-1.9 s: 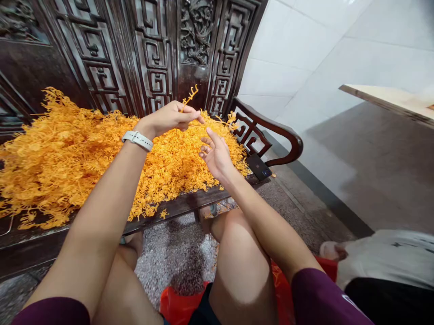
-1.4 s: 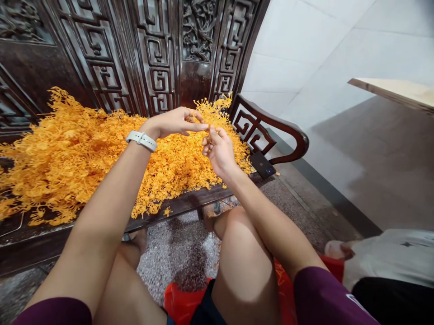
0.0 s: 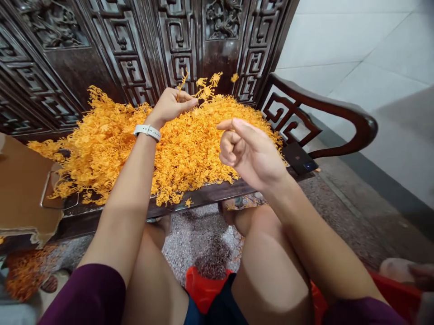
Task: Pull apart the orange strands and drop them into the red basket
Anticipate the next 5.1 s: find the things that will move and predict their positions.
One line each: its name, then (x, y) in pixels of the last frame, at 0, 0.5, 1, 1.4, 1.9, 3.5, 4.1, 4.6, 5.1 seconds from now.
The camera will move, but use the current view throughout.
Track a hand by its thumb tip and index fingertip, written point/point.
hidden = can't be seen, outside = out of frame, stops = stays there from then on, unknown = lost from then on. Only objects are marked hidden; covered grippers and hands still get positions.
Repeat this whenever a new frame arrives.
orange branched sprig: (197, 90) (218, 97) (206, 68) (171, 62) (201, 97) hidden (218, 112) (225, 97) (185, 55)
orange strand piece: hidden hidden (203, 242) (198, 153) hidden hidden hidden hidden hidden
left hand: (202, 102)/(192, 107) (221, 112)/(210, 113) (210, 77)/(197, 87) (191, 68)/(184, 89) (202, 114)/(196, 103) unknown
right hand: (237, 107)/(219, 124) (222, 123)/(225, 136) (214, 249)/(216, 228) (198, 157)/(202, 162) (221, 120)/(226, 130) (210, 128)/(195, 138) (209, 123)/(216, 137) (210, 127)/(215, 137) (190, 142)/(201, 140)

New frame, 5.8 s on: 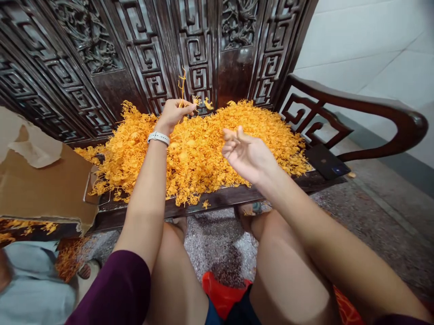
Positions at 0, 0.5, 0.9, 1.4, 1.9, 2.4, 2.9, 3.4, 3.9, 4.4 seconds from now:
orange branched sprig: (190, 97) (215, 124) (192, 80) (201, 90) (227, 124) (195, 99) (209, 94) (210, 87) (176, 98) (182, 96)
left hand: (196, 106)/(191, 109) (220, 131)/(212, 131) (204, 82)/(200, 95) (206, 98)/(202, 105) (234, 128)/(229, 129) (201, 82)/(202, 101) (215, 79)/(213, 98) (216, 93)/(211, 108) (183, 105)/(183, 117) (190, 99)/(192, 113)
right hand: (226, 127)/(227, 133) (223, 126)/(227, 134) (202, 233)/(209, 235) (231, 122)/(225, 139) (227, 131)/(232, 139) (303, 94)/(275, 109) (235, 135)/(239, 135) (214, 189)/(225, 189) (237, 133)/(241, 138) (241, 202)/(229, 188)

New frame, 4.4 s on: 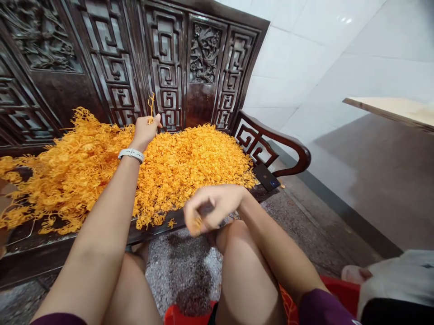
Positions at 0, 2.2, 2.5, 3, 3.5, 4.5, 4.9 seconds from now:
orange branched sprig: (152, 110) (129, 112) (112, 113) (163, 107) (175, 119) (153, 120) (179, 113)
left hand: (159, 114)/(161, 127) (140, 103)/(144, 119) (118, 107)/(127, 121) (173, 103)/(175, 121) (182, 113)/(184, 127) (157, 110)/(162, 123) (183, 131)/(185, 122)
right hand: (203, 215)/(193, 202) (212, 310)/(215, 299) (217, 138)/(197, 150) (187, 159)/(190, 152) (191, 159)/(195, 159) (203, 208)/(194, 212) (202, 156)/(202, 157)

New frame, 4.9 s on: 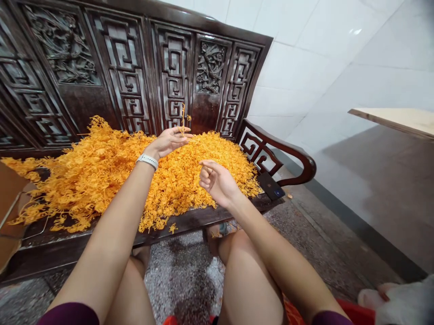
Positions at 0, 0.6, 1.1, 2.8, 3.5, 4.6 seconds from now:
orange branched sprig: (184, 123) (191, 130) (212, 155) hidden hidden hidden
left hand: (187, 139)/(189, 130) (198, 149)/(197, 147) (203, 160)/(213, 154) (118, 179)/(116, 171) (142, 151)/(142, 154) (135, 196)/(119, 166)
right hand: (203, 164)/(203, 165) (211, 160)/(213, 154) (203, 163)/(206, 168) (207, 180)/(207, 182) (157, 213)/(162, 211) (157, 166)/(161, 176)

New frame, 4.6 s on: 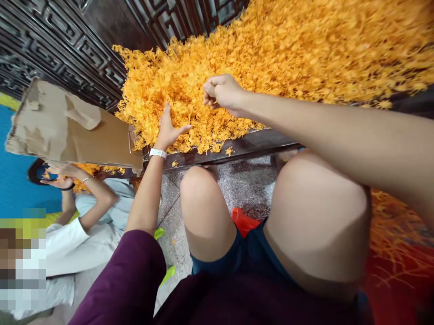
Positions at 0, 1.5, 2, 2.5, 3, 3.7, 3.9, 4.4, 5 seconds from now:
small orange strand cluster: hidden outside outside outside outside (224, 22) (223, 27) (258, 40) outside
left hand: (192, 128)/(171, 102) outside/(273, 16) (204, 3)/(200, 16) (209, 11)/(203, 28) (236, 2)/(225, 18) unknown
right hand: (199, 84)/(206, 96) outside (230, 200)/(249, 194) (241, 40)/(251, 40) (238, 51)/(253, 59) (217, 88)/(210, 120) (236, 48)/(230, 68) (249, 44)/(255, 36) outside

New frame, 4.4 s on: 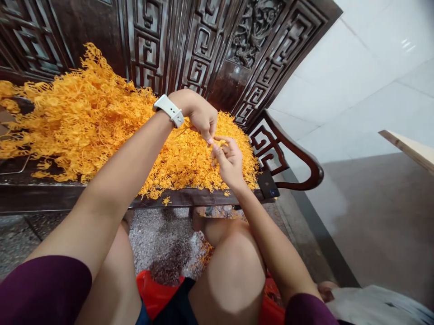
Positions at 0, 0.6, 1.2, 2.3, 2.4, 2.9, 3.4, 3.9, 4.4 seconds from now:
small orange strand cluster: (216, 143) (247, 138) (254, 147) (233, 149) (233, 151) (237, 152) (236, 155) (213, 101) (196, 107)
left hand: (223, 125)/(219, 122) (250, 130)/(230, 139) (261, 144)/(255, 145) (238, 136)/(236, 145) (236, 142)/(233, 146) (238, 143)/(235, 148) (239, 144)/(233, 151) (208, 111)/(210, 115) (192, 102)/(199, 107)
right hand: (215, 144)/(215, 140) (253, 128)/(250, 135) (267, 135)/(261, 140) (253, 125)/(243, 148) (250, 125)/(241, 149) (259, 123)/(241, 145) (255, 126)/(245, 151) (265, 223)/(255, 214) (229, 139)/(227, 145)

